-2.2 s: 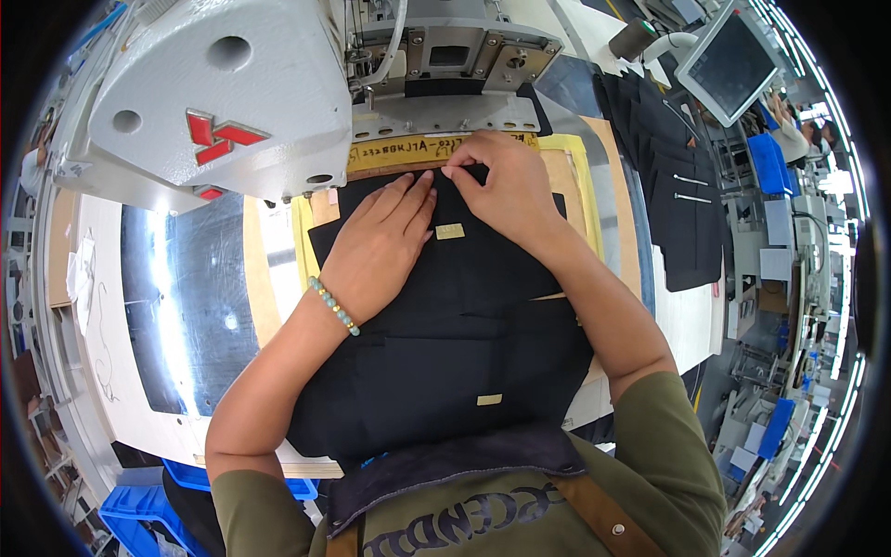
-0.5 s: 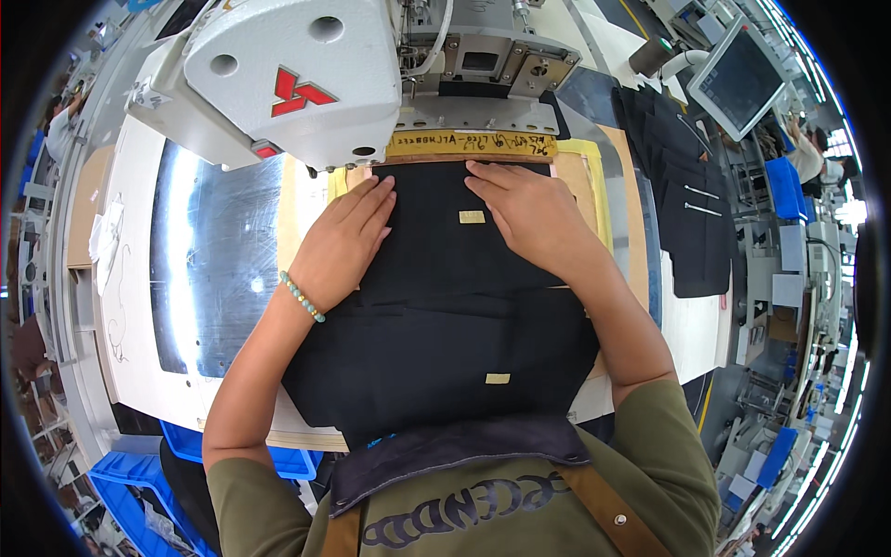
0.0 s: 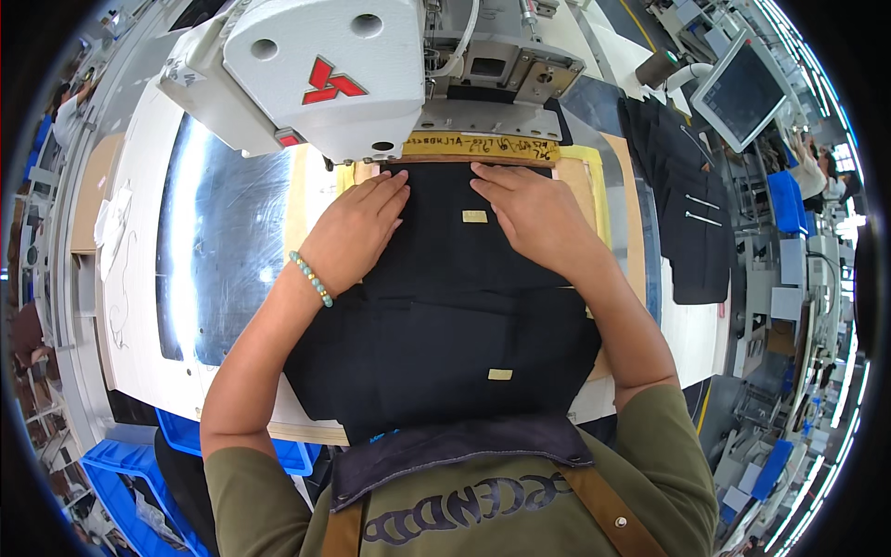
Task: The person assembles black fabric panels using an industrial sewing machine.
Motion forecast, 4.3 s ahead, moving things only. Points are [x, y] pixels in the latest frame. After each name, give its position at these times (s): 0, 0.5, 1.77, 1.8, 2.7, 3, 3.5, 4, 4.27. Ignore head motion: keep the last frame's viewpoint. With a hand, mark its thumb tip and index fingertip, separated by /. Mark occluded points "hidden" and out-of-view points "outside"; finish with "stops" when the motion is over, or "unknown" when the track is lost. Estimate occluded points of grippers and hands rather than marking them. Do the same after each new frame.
black fabric panel with yellow sticker: [459, 230] [457, 229] [438, 236] [439, 236] [423, 233] [419, 230] [403, 229] [362, 233] [343, 231]
left hand: [391, 222]/[406, 189] [402, 220]/[413, 187] [426, 225]/[437, 185] [426, 225]/[437, 185] [421, 223]/[426, 186] [416, 221]/[421, 185] [420, 225]/[425, 188] [427, 231]/[437, 191] [414, 227]/[421, 186]
right hand: [502, 205]/[478, 183] [496, 209]/[478, 185] [459, 215]/[448, 184] [459, 214]/[448, 183] [508, 216]/[499, 184] [510, 219]/[502, 186] [492, 220]/[485, 191] [461, 221]/[451, 189] [447, 222]/[436, 190]

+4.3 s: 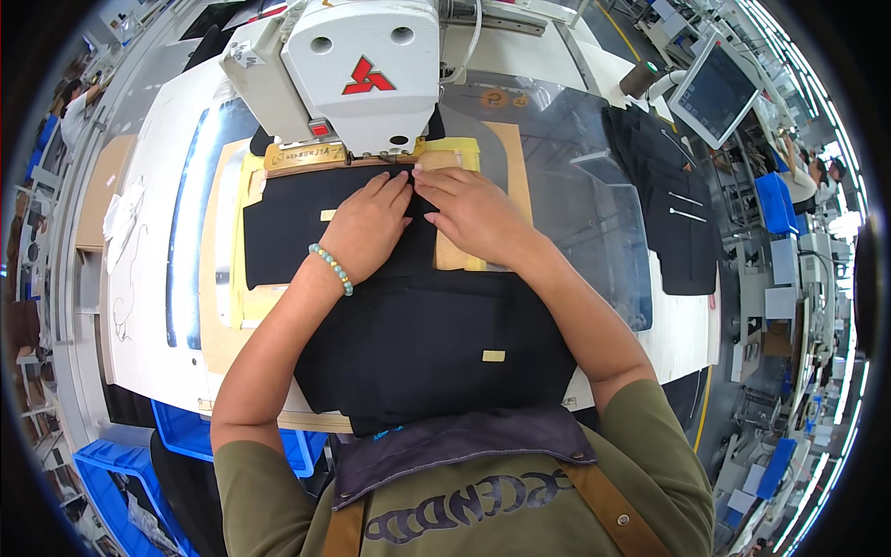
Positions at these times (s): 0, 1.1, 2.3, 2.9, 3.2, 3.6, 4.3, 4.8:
black fabric panel with yellow sticker: [340, 224] [325, 226] [474, 266] [479, 291] [480, 295] [708, 371] [654, 401] [598, 418]
left hand: [403, 222]/[408, 186] [249, 218]/[244, 201] [371, 299]/[385, 262] [432, 236]/[448, 236] [434, 240]/[451, 239] [432, 227]/[455, 224] [416, 226]/[436, 220] [425, 235]/[442, 225]
right hand: [431, 217]/[421, 188] [403, 198]/[400, 184] [578, 249]/[580, 248] [573, 274]/[572, 252] [577, 276]/[579, 250] [743, 371]/[766, 342] [658, 427]/[675, 430] [666, 411]/[682, 423]

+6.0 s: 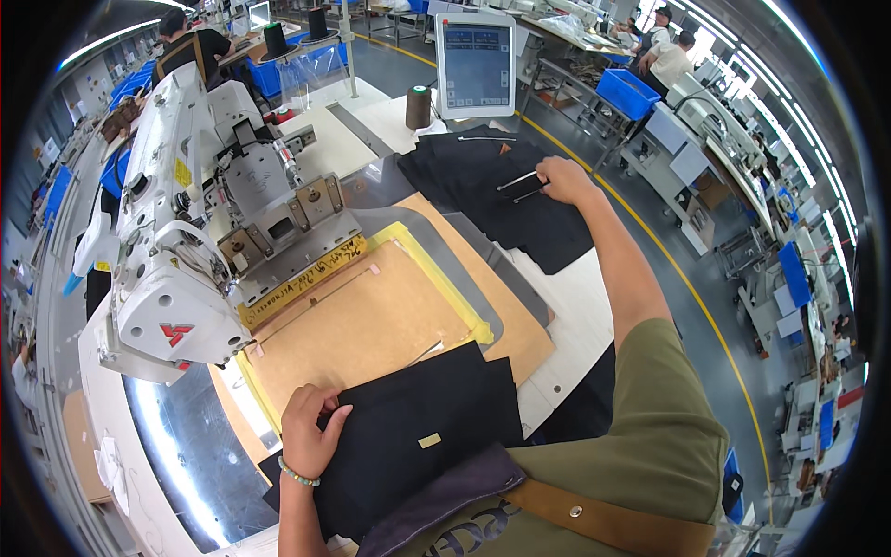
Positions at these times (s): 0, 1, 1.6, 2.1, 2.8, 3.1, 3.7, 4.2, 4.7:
black fabric piece with zipper: [546, 220] [407, 264] [363, 276] [323, 295] [311, 308] stops
left hand: [346, 409]/[335, 397] [335, 401]/[328, 380] [322, 349]/[324, 325] [306, 357]/[308, 339] [289, 360]/[286, 353] [292, 359]/[291, 343] [289, 371]/[286, 354] stops
right hand: [551, 189]/[546, 181] [403, 208]/[397, 204] [411, 288]/[403, 268] [397, 281]/[384, 273] [391, 294]/[378, 289] [394, 283]/[383, 276] [393, 294]/[386, 289] stops

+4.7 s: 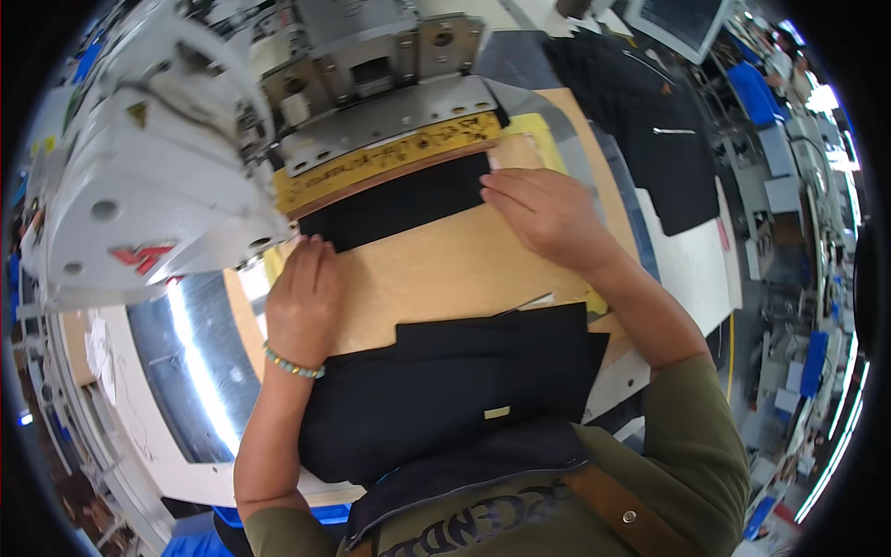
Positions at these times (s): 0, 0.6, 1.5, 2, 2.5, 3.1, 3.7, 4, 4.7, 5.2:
black fabric panel with yellow sticker: [452, 393] [452, 393] [452, 393] [452, 393] [452, 393] [449, 390] [455, 424] [462, 462] [417, 267] [411, 264]
left hand: [326, 267]/[331, 245] [316, 265]/[323, 244] [323, 267]/[326, 249] [332, 266]/[331, 246] [329, 263]/[329, 246] [416, 370]/[408, 345] [427, 438]/[424, 435] [403, 487]/[405, 481] [325, 266]/[327, 255] [314, 266]/[317, 243]
right hand: [506, 207]/[495, 194] [501, 205]/[492, 189] [500, 213]/[488, 199] [505, 204]/[490, 191] [503, 204]/[489, 191] [501, 372]/[488, 337] [502, 403]/[500, 371] [533, 458]/[524, 435] [416, 192]/[423, 185] [411, 188]/[412, 180]

